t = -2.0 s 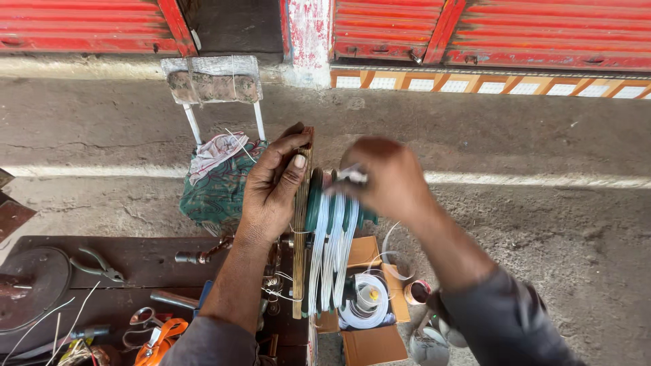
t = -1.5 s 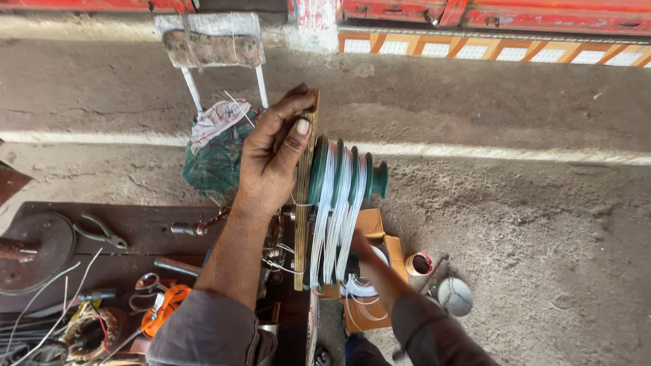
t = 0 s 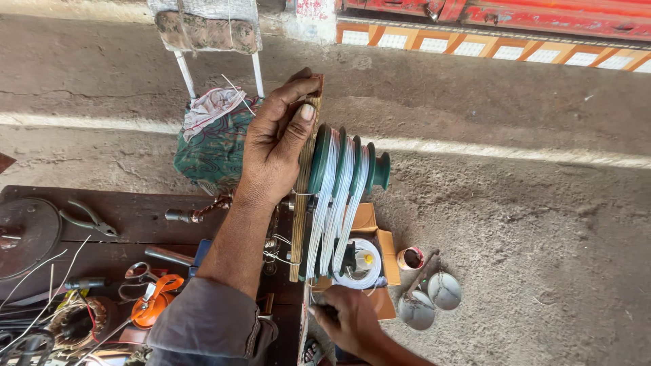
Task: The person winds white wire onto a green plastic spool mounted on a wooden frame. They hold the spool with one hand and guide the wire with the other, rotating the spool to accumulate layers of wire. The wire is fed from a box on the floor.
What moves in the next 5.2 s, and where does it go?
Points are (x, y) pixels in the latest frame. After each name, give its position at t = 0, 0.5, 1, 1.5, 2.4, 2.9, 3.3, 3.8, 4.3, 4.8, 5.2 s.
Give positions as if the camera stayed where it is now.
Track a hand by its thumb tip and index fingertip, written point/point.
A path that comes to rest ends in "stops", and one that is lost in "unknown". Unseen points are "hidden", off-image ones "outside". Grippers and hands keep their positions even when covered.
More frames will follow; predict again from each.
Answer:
white wire: (312, 285) (335, 129) (314, 265) (323, 209) (310, 287) (336, 120) (316, 258) (320, 211) (325, 220) (308, 268) (338, 116)
right hand: (313, 306)/(318, 305) (342, 115)/(358, 111) (316, 271)/(321, 275) (324, 210)/(347, 200) (312, 312)/(318, 308) (343, 100)/(355, 107) (317, 256)/(321, 266) (331, 217)/(354, 210) (316, 184)/(316, 192) (308, 301)/(317, 295) (352, 104)/(368, 104)

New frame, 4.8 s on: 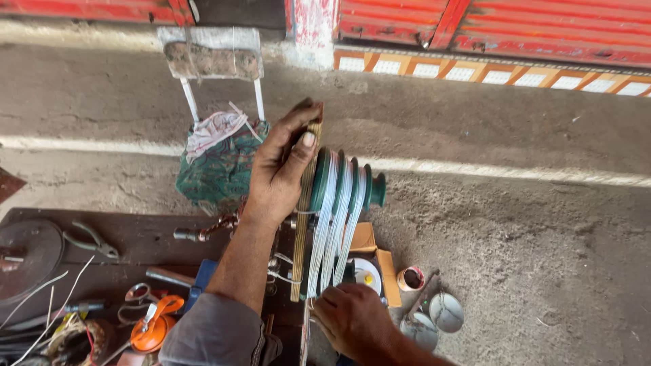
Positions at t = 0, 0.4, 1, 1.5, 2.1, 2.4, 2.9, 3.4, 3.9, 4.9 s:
white wire: (312, 287) (340, 138) (310, 308) (336, 139) (317, 292) (312, 302) (331, 150) (312, 300) (335, 161) (316, 257)
right hand: (313, 320)/(322, 314) (354, 126)/(369, 126) (309, 328)/(317, 332) (351, 128)/(361, 123) (321, 298)/(320, 302) (319, 331)/(325, 328) (340, 137)/(349, 140) (308, 320)/(315, 328) (346, 150)/(365, 143) (314, 280)/(337, 275)

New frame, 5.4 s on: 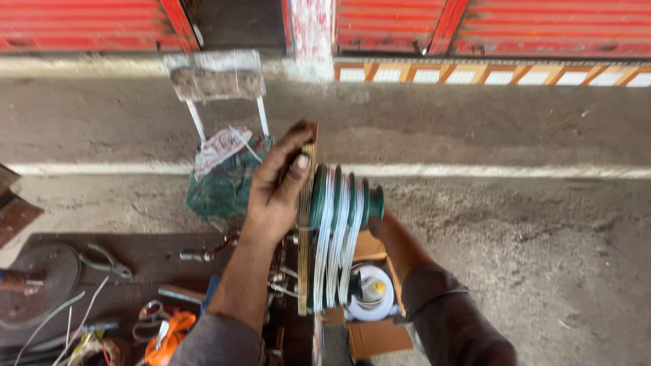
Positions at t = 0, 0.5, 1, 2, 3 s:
white wire: (332, 244) (319, 312) (338, 161) (321, 266) (303, 242)
left hand: (306, 162)/(309, 135) (306, 161)/(308, 132) (305, 160)/(308, 134) (304, 160)/(306, 132) (307, 185)/(294, 165)
right hand: (335, 193)/(335, 191) (319, 351)/(330, 341) (348, 153)/(359, 153) (319, 275)/(345, 271) (328, 219)/(326, 222)

